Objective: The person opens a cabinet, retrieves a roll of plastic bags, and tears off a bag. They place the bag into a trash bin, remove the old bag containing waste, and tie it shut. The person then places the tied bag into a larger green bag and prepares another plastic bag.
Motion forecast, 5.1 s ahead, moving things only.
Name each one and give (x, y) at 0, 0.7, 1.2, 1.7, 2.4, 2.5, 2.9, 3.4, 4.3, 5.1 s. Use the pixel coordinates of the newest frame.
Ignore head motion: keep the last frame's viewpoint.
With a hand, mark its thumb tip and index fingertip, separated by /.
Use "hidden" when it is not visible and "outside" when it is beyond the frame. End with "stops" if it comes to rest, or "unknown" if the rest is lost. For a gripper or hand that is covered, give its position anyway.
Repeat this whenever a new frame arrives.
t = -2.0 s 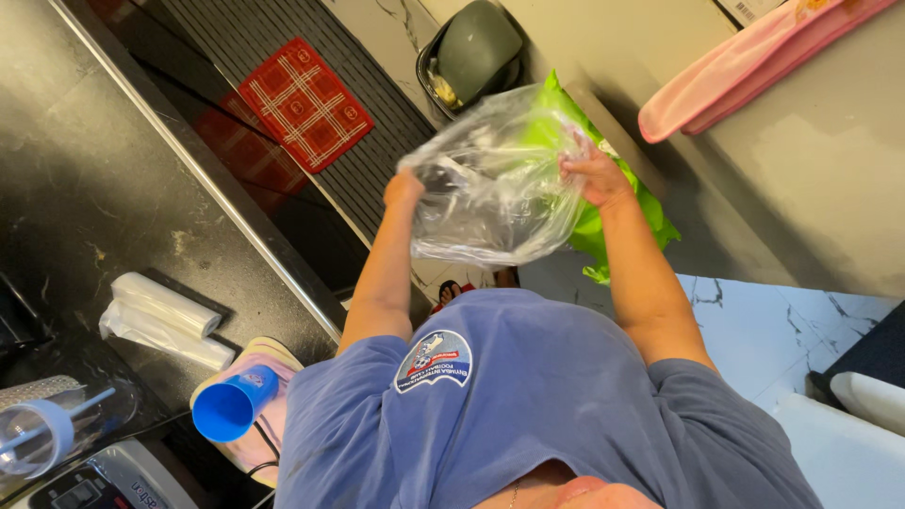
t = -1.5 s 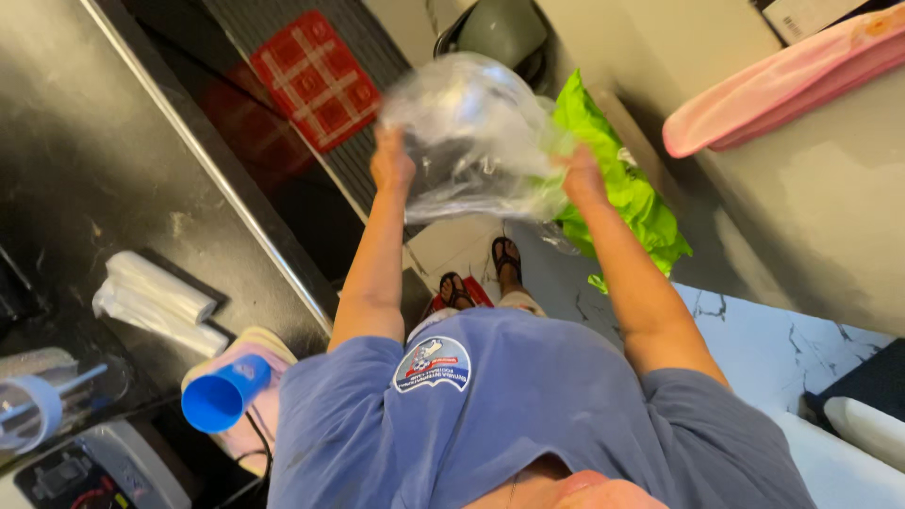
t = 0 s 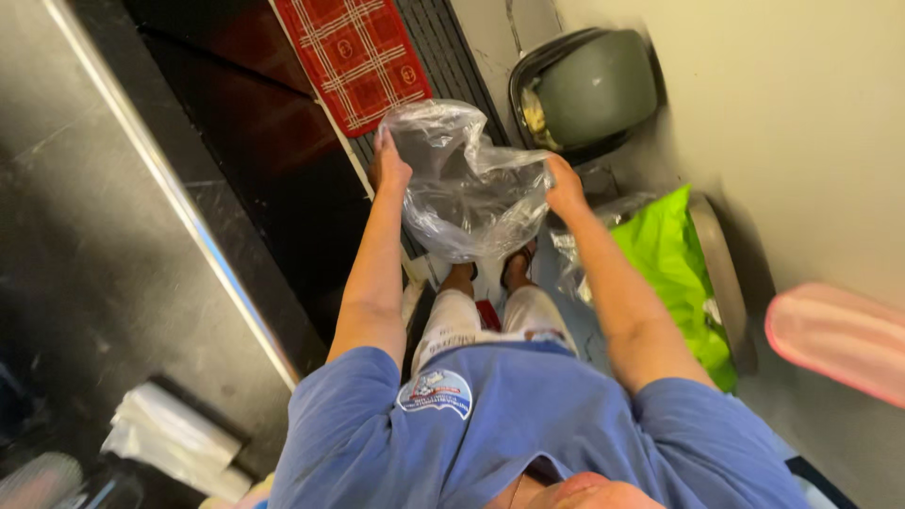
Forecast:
clear plastic bag: (467, 184) (458, 148) (458, 163) stops
green and black bin lid: (590, 91) (590, 91) (590, 91) (596, 88) (605, 87) (602, 86) (598, 84) (596, 96) outside (81, 273)
left hand: (398, 164)/(383, 127) (417, 157)/(405, 128) (496, 85)/(500, 73) (537, 54)/(534, 50) (563, 48)/(552, 48) (558, 44)/(552, 46) (541, 47)/(537, 51) (538, 59)/(534, 61) (307, 85)/(279, 78) (107, 353)/(138, 337)
right hand: (548, 179)/(544, 149) (514, 190)/(518, 158) (608, 169)/(601, 168) (614, 142)/(602, 140) (633, 144)/(615, 129) (637, 142)/(623, 124) (635, 134)/(624, 116) (629, 142)/(621, 127) outside (16, 121)/(40, 149)

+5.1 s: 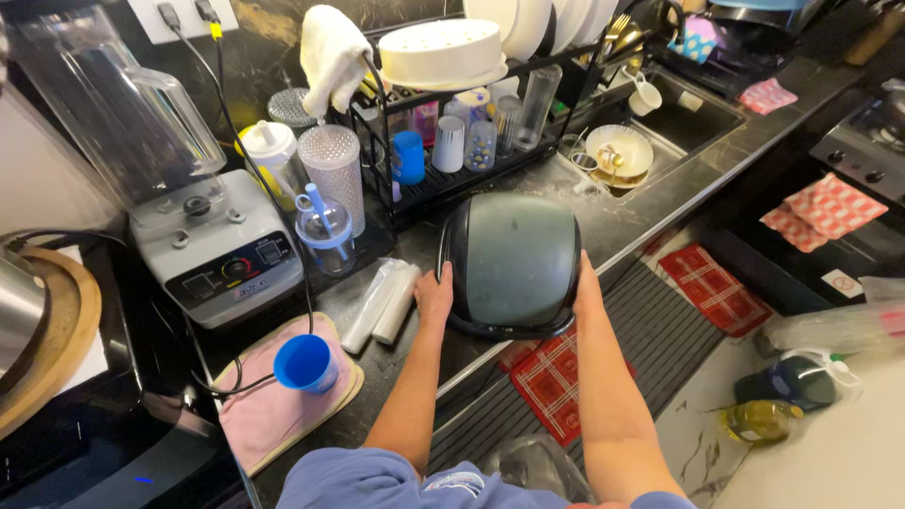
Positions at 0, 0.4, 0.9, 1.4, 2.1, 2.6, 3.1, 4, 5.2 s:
left hand: (447, 265)/(441, 275) (445, 267)/(438, 277) (487, 261)/(458, 237) (632, 473)/(635, 469) outside outside outside outside (597, 497)/(595, 472)
right hand: (584, 247)/(562, 248) (573, 245)/(554, 250) (585, 267)/(575, 267) outside outside outside outside outside outside

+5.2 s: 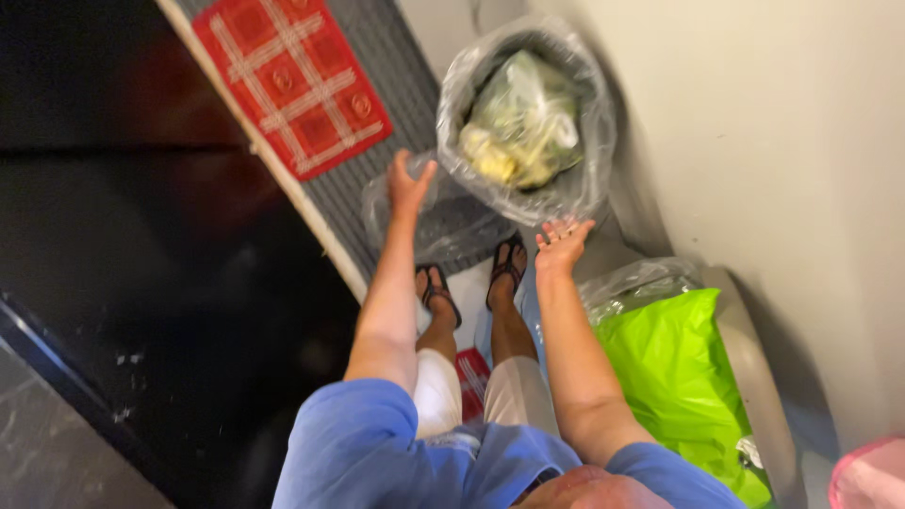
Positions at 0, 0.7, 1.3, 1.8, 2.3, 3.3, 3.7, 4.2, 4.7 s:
clear bag of food waste: (523, 124) (536, 123) (528, 119) (536, 124) (529, 153) (552, 140) (550, 154) (551, 154) (559, 158)
left hand: (435, 161)/(406, 146) (485, 60)/(480, 62) (536, 113)/(534, 108) (506, 107)/(514, 109) (521, 155)/(531, 162) (521, 112)/(528, 121) (546, 123)/(547, 126) (603, 137)/(605, 118) (593, 136)/(588, 152)
right hand: (588, 218)/(564, 211) (576, 154)/(578, 157) (586, 95)/(579, 97) (593, 164)/(580, 165) (585, 200)/(577, 192) (593, 182)/(611, 177) (620, 134)/(619, 127) (614, 125)/(610, 117) (572, 229)/(546, 230)

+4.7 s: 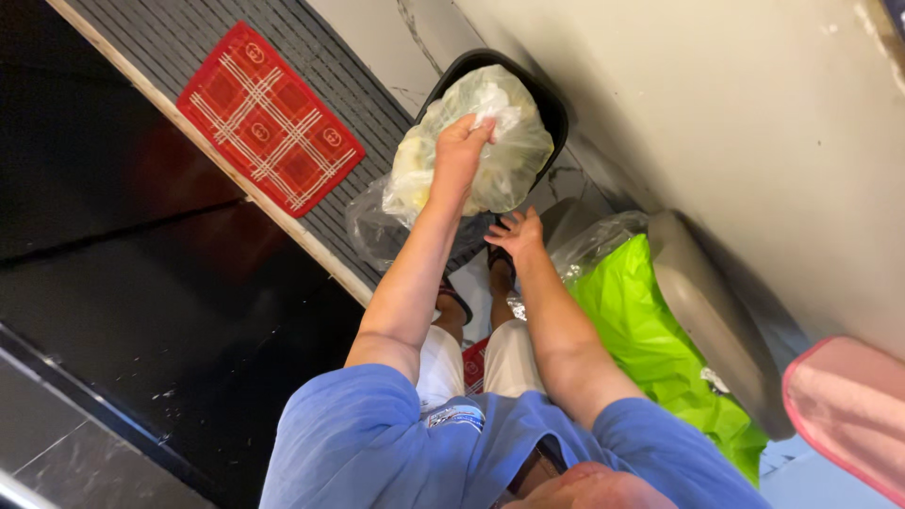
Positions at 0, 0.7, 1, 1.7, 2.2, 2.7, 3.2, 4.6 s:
clear plastic bag: (379, 226) (379, 226) (379, 226) (373, 172) (368, 173) (356, 190) (352, 200) (367, 232)
clear bag of food waste: (470, 148) (378, 294) (382, 292) (377, 236) (368, 231) (383, 221) (390, 213) (404, 221)
left hand: (490, 123)/(492, 137) (391, 282)/(396, 285) (388, 293)/(391, 299) (386, 259)/(392, 261) (388, 242)/(391, 249) (390, 208)/(397, 212) (442, 207)/(439, 209) (356, 212)/(357, 208)
right hand: (531, 204)/(512, 210) (519, 221)/(506, 226) (481, 229)/(488, 231) (468, 195)/(474, 191) (461, 188)/(465, 187) (465, 204)/(461, 202) (424, 224)/(439, 198) (452, 203)/(453, 206)

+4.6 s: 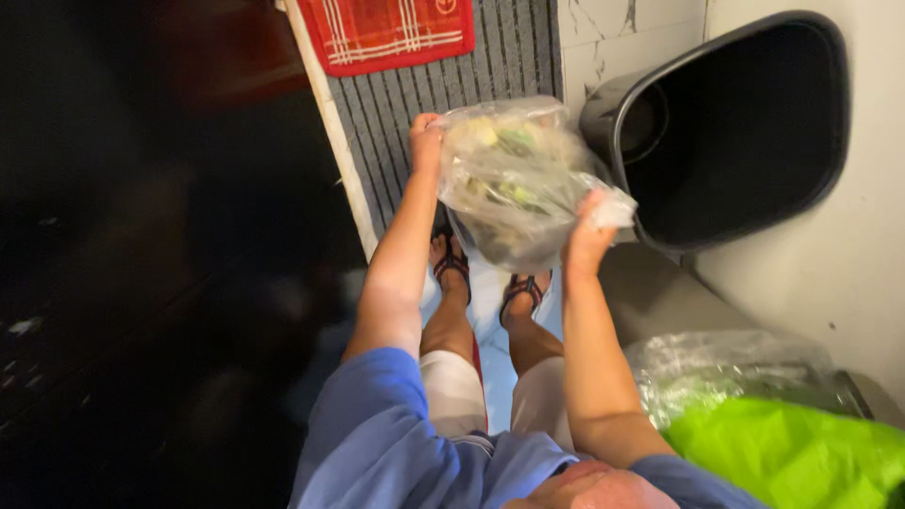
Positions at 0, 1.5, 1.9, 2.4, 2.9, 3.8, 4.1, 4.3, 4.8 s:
clear plastic bag: (512, 184) (543, 226) (551, 232) (580, 258) hidden hidden hidden hidden hidden
clear bag of food waste: (512, 177) (499, 178) (498, 172) (504, 184) (604, 418) outside outside outside outside
left hand: (437, 119)/(442, 114) (496, 146)/(509, 133) (530, 144)/(531, 138) (516, 160)/(510, 150) (602, 354)/(612, 343) unknown
right hand: (597, 195)/(591, 198) (580, 118)/(577, 127) (589, 194)/(624, 180) (544, 226)/(534, 244) (661, 507)/outside outside outside outside outside

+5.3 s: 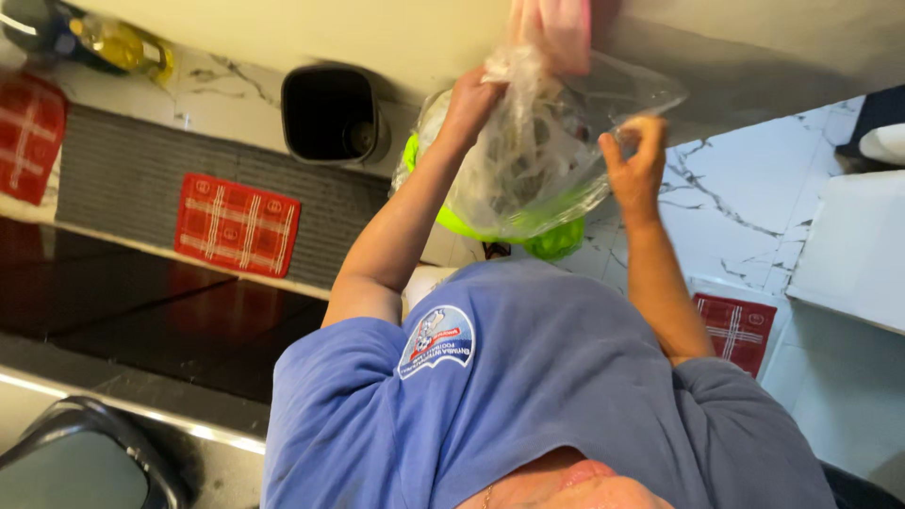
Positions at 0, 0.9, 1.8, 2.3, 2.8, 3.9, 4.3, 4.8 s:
clear plastic bag: (537, 141) (508, 143) (466, 137) (465, 129) (468, 122) (523, 130) stops
clear bag of food waste: (512, 158) (496, 164) (484, 169) (467, 157) (468, 150) (509, 157) stops
left hand: (506, 82)/(511, 82) (499, 117)/(503, 101) (470, 157)/(462, 161) (463, 208)/(461, 203) (364, 132)/(330, 123) (484, 139)/(480, 123) (485, 139)/(480, 129) (474, 152)/(487, 134)
right hand: (603, 137)/(627, 130) (495, 127)/(497, 109) (517, 125)/(521, 100) (543, 105)/(544, 84) (545, 107)/(550, 94) (645, 101)/(648, 80) (577, 136)/(585, 101) (572, 139)/(553, 120)

